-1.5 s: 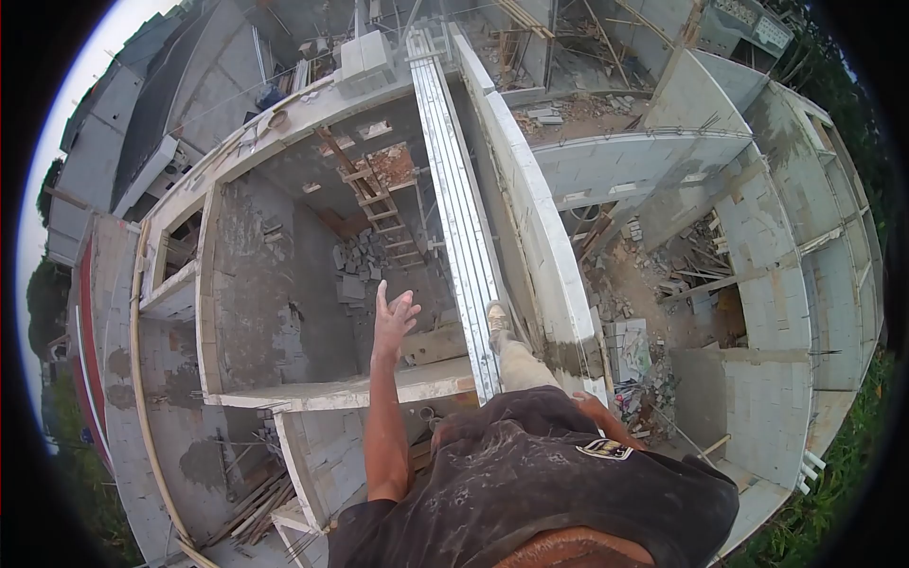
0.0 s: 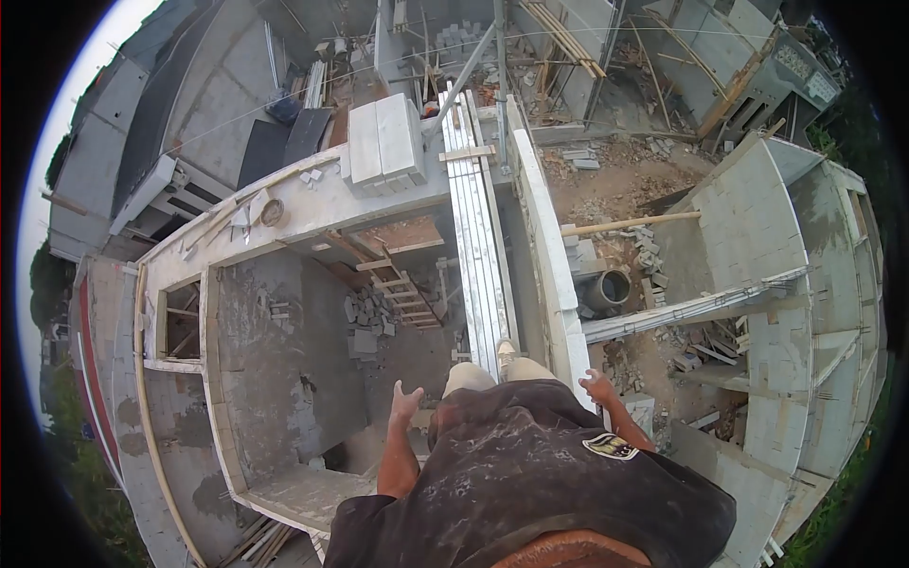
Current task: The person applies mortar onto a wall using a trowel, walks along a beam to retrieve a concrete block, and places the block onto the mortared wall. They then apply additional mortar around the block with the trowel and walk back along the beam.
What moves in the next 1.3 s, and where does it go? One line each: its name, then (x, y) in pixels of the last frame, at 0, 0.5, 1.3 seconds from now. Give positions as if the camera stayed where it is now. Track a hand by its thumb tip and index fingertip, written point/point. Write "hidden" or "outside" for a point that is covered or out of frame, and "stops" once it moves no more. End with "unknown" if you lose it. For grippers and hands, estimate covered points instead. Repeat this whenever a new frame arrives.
left hand: (419, 390)/(396, 378) (392, 308)/(377, 317) (394, 147)/(380, 165)
right hand: (579, 381)/(587, 372) (519, 198)/(531, 208) (457, 90)/(467, 99)

